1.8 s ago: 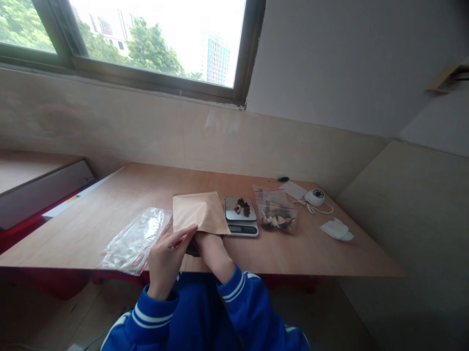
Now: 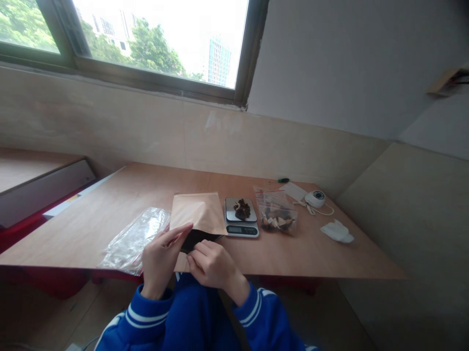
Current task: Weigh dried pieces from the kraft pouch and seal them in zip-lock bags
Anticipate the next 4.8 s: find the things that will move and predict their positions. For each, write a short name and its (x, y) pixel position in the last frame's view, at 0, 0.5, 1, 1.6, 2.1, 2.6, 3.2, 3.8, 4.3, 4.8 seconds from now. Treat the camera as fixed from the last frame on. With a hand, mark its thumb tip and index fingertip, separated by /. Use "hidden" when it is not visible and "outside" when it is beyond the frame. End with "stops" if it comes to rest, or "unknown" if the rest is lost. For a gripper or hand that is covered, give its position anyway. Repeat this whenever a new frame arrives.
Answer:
left hand: (188, 232)/(189, 226) (192, 238)/(193, 231) (191, 236)/(191, 229) (185, 231)/(186, 226) (171, 230)/(169, 224) (172, 233)/(172, 226) (178, 232)/(178, 226) (188, 236)/(187, 229) (190, 236)/(188, 230) (184, 236)/(184, 229)
right hand: (190, 259)/(191, 267) (183, 241)/(179, 230) (197, 237)/(190, 237) (191, 253)/(188, 251) (238, 223)/(239, 222) (230, 213)/(231, 214) (193, 250)/(188, 249) (179, 230)/(172, 226) (188, 235)/(183, 227) (223, 243)/(221, 234)

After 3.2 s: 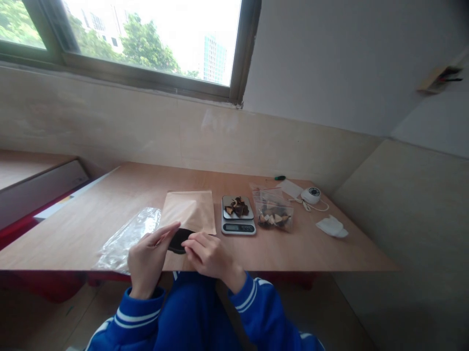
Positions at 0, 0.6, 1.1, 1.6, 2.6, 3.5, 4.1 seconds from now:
left hand: (175, 231)/(174, 225) (184, 234)/(184, 228) (186, 235)/(185, 228) (181, 234)/(180, 228) (184, 235)/(182, 229) (187, 240)/(188, 234) (185, 239)/(185, 233)
right hand: (190, 248)/(185, 248) (176, 229)/(168, 225) (185, 234)/(180, 226) (220, 241)/(218, 232) (222, 244)/(210, 245) (194, 241)/(184, 243) (245, 218)/(244, 216)

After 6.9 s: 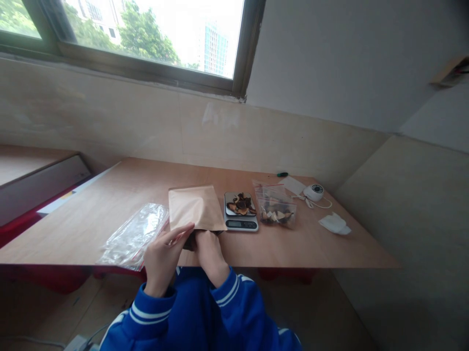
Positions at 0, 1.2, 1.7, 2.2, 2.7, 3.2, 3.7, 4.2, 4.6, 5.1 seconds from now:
kraft paper pouch: (196, 211) (187, 206) (189, 199) stops
clear zip-lock bag: (134, 235) (134, 235) (134, 235) (134, 231) (138, 211) (241, 218) (236, 220) (218, 205) (222, 203) (225, 210)
left hand: (189, 231)/(189, 225) (173, 221)/(173, 218) (179, 220)/(179, 215) (158, 232)/(154, 233) (160, 226)/(155, 223) (232, 239)/(233, 238) (225, 239)/(225, 238) (216, 217)/(213, 221) (216, 215)/(214, 217) (215, 222)/(212, 222)
right hand: (195, 236)/(189, 236) (234, 197)/(232, 198) (271, 229)/(266, 230) (271, 231)/(265, 231) (261, 231)/(253, 231) (240, 233)/(237, 234) (234, 234)/(234, 237) (257, 211)/(254, 210) (263, 219)/(260, 220) (242, 244)/(236, 239)

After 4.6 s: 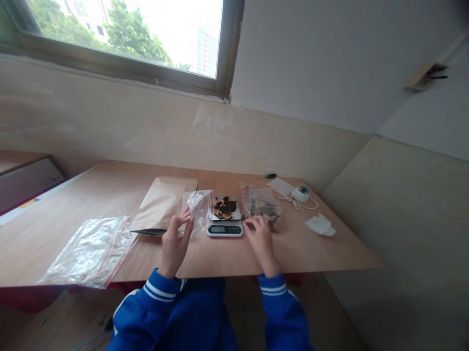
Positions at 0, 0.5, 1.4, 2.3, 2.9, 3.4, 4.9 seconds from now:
bunch of dried peel pieces: (224, 207) (224, 207) (225, 208) (225, 207) (227, 202) (213, 209) (205, 214)
right hand: (246, 224)/(244, 225) (222, 253)/(215, 247) (222, 218)/(221, 204) (229, 215)/(225, 214) (234, 202)/(235, 200) (209, 218)/(204, 212) (228, 202)/(222, 200)

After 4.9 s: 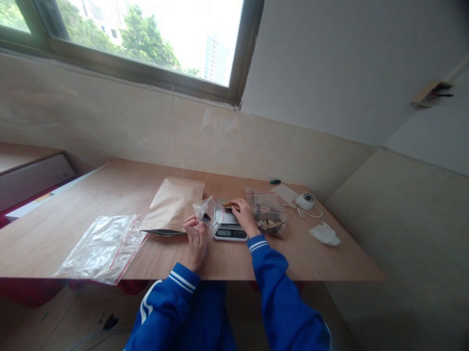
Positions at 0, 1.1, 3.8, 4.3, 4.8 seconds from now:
clear zip-lock bag: (209, 216) (210, 216) (211, 230) (202, 237) (207, 230)
bunch of dried peel pieces: (211, 216) (214, 219) (212, 234) (199, 244) (205, 235)
right hand: (234, 206)/(229, 203) (234, 199)/(231, 194) (229, 216)/(225, 207) (224, 227)/(221, 227) (227, 230)/(225, 229)

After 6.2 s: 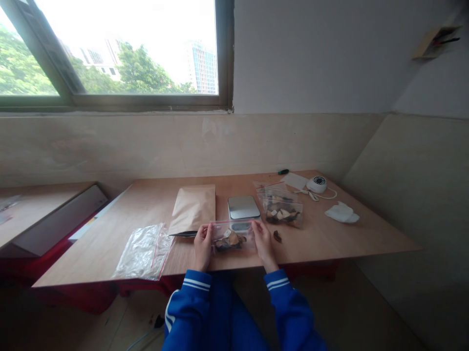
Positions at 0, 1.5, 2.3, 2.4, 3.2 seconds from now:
right hand: (253, 223)/(250, 223) (249, 225)/(248, 225) (245, 227)/(244, 227) stops

